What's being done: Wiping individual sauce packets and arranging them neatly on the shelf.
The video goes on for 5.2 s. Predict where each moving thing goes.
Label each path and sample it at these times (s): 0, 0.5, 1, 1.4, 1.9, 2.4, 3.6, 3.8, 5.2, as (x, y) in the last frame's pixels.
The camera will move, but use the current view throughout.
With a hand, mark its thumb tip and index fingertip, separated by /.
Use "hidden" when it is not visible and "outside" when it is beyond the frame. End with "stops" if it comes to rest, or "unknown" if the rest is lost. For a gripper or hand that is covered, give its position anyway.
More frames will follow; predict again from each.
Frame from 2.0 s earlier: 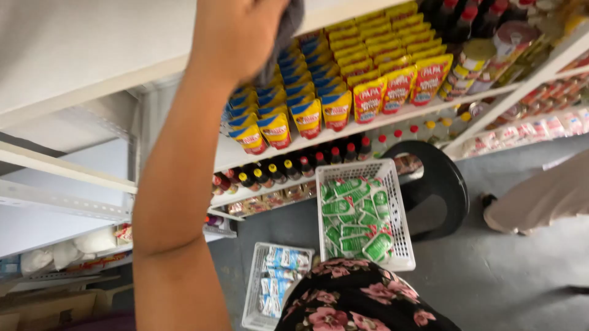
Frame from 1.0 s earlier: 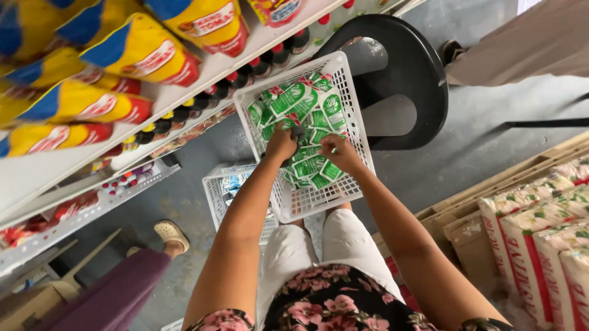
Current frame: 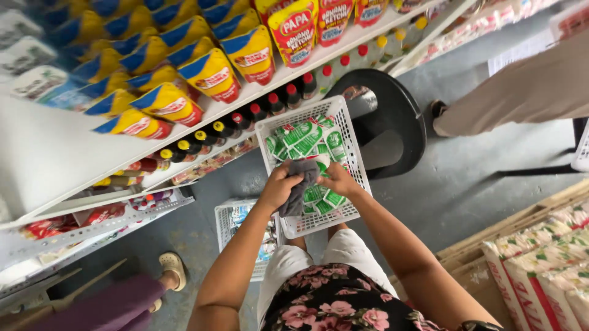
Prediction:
dark gray cloth: (299, 182) (271, 159) (231, 178) (268, 181) (197, 248) hidden outside outside (299, 156)
green Silver Swan pouch: (318, 167) (296, 143) (301, 170) (309, 141) (284, 59) hidden outside outside hidden
left hand: (303, 177)/(307, 169) (290, 183)/(282, 155) (235, 181)/(229, 158) (290, 211)/(288, 186) (200, 267)/(211, 214) unknown
right hand: (314, 181)/(314, 167) (310, 149)/(280, 143) (318, 123)/(273, 140) (298, 125)/(271, 122) (352, 22)/(315, 38) unknown

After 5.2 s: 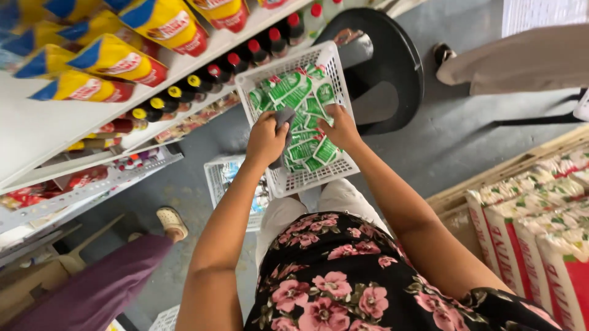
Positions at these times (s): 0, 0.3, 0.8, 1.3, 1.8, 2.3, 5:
dark gray cloth: (283, 127) (289, 115) (289, 107) (295, 125) (308, 143) (278, 109) hidden
green Silver Swan pouch: hidden hidden hidden (317, 121) (306, 109) (296, 90) hidden
left hand: (287, 123)/(282, 118) (291, 120)/(288, 117) (288, 113)/(289, 93) (294, 132)/(288, 110) (306, 144)/(307, 125) (296, 133)/(295, 106) unknown
right hand: (318, 120)/(327, 107) (317, 129)/(323, 121) (319, 134)/(323, 128) (308, 127)/(313, 122) (320, 102)/(296, 105) (322, 98)/(283, 94) unknown

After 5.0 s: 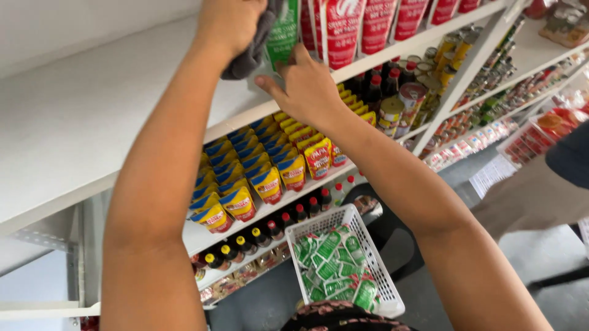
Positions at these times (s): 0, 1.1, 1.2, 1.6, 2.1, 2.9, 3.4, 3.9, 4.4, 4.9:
dark gray cloth: (256, 41) (321, 186) (332, 209) (327, 252) (335, 256) (333, 266) (331, 188) (312, 205) (314, 185) (319, 212)
green Silver Swan pouch: (283, 32) (286, 74) stops
green Silver Swan pouch: hidden hidden hidden hidden (384, 260) (371, 236) (353, 212) (339, 187) (336, 198) (347, 191)
left hand: (267, 3)/(258, 3) (321, 199)/(323, 180) (328, 219)/(331, 207) (331, 251)/(326, 250) (338, 255)/(337, 252) (365, 265)/(366, 259) (348, 212)/(341, 190) (329, 227)/(321, 208) (324, 206)/(324, 190) (325, 225)/(323, 210)
right hand: (258, 84)/(281, 76) (342, 191)/(348, 176) (352, 215)/(359, 205) (369, 262)/(375, 257) (371, 280)/(375, 277) (370, 236)/(364, 235) (360, 204)/(342, 194) (365, 175)/(334, 172) (356, 167)/(316, 168) (373, 158)/(340, 159)

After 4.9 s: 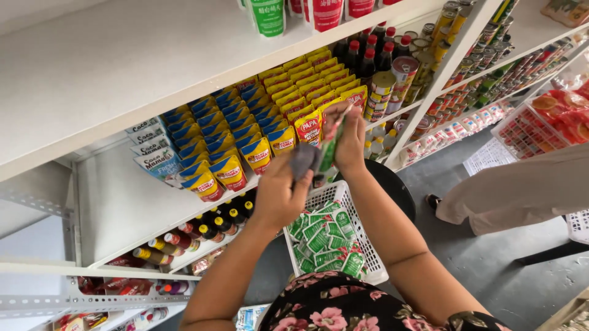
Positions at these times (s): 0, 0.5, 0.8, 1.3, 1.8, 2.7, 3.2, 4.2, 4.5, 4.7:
dark gray cloth: (305, 161) (281, 43) outside outside outside (324, 218) (343, 228) (326, 201) (329, 172) (316, 153)
green Silver Swan pouch: (333, 143) (311, 52) outside outside outside stops
green Silver Swan pouch: hidden hidden hidden hidden hidden hidden (377, 229) (345, 182) (323, 162) (319, 161)
left hand: (311, 173)/(309, 160) (293, 28)/(293, 36) outside outside outside (330, 209)/(328, 204) (350, 219)/(347, 216) (331, 218)/(336, 199) (344, 189)/(337, 165) (326, 169)/(314, 147)
right hand: (360, 110)/(328, 113) (347, 17)/(332, 14) (310, 31)/(310, 21) (275, 50)/(283, 34) (302, 73)/(310, 52) (368, 214)/(370, 212) (367, 230)/(367, 232) (373, 167)/(339, 162) (360, 161)/(317, 155) (350, 168)/(308, 170)

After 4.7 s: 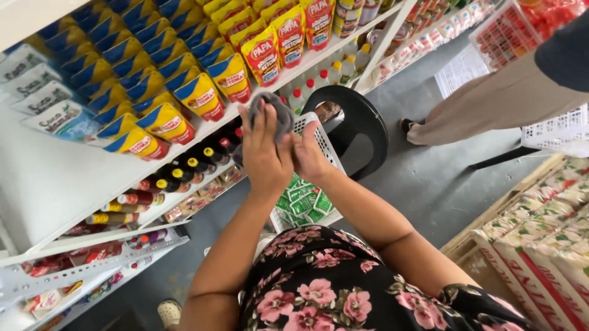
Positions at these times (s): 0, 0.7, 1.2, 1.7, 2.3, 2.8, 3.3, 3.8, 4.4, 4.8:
dark gray cloth: (271, 115) (242, 148) (204, 142) (249, 141) (74, 99) outside outside outside outside outside
green Silver Swan pouch: (277, 121) (254, 123) (268, 125) (266, 100) (168, 97) outside outside outside outside outside
left hand: (286, 135)/(268, 107) (262, 146)/(256, 130) (202, 144)/(207, 120) (267, 163)/(260, 137) (107, 104)/(77, 52) unknown
right hand: (317, 126)/(266, 130) (300, 130)/(267, 85) (287, 103)/(260, 108) (295, 89)/(258, 89) (203, 35)/(168, 37) outside outside outside outside outside

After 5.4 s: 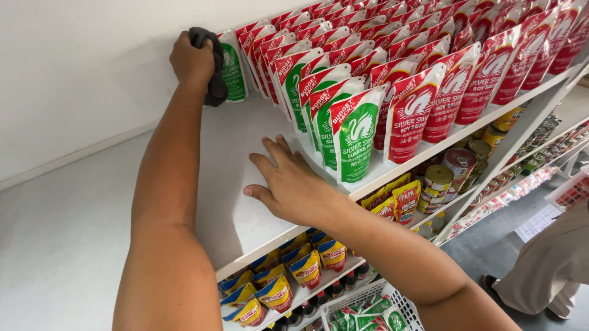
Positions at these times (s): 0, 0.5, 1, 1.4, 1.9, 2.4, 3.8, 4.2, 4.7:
dark gray cloth: (211, 64) (193, 79) (337, 287) outside outside outside (368, 295) (408, 290) (374, 326)
green Silver Swan pouch: (232, 68) (231, 97) (231, 97) hidden hidden hidden hidden hidden hidden
green Silver Swan pouch: hidden hidden hidden hidden hidden outside (414, 292) (404, 287) (388, 280)
left hand: (208, 40)/(198, 39) (187, 26)/(185, 29) (314, 273)/(332, 230) (356, 288)/(389, 293) (357, 299)/(373, 301) outside/(387, 326) (373, 306)/(361, 278) outside/(426, 298) outside
right hand: (247, 192)/(253, 156) (249, 191)/(253, 164) (381, 328)/(401, 256) outside/(388, 299) outside/(401, 317) outside/(411, 330) (437, 290)/(393, 278) (451, 300)/(381, 279) (419, 279)/(374, 268)

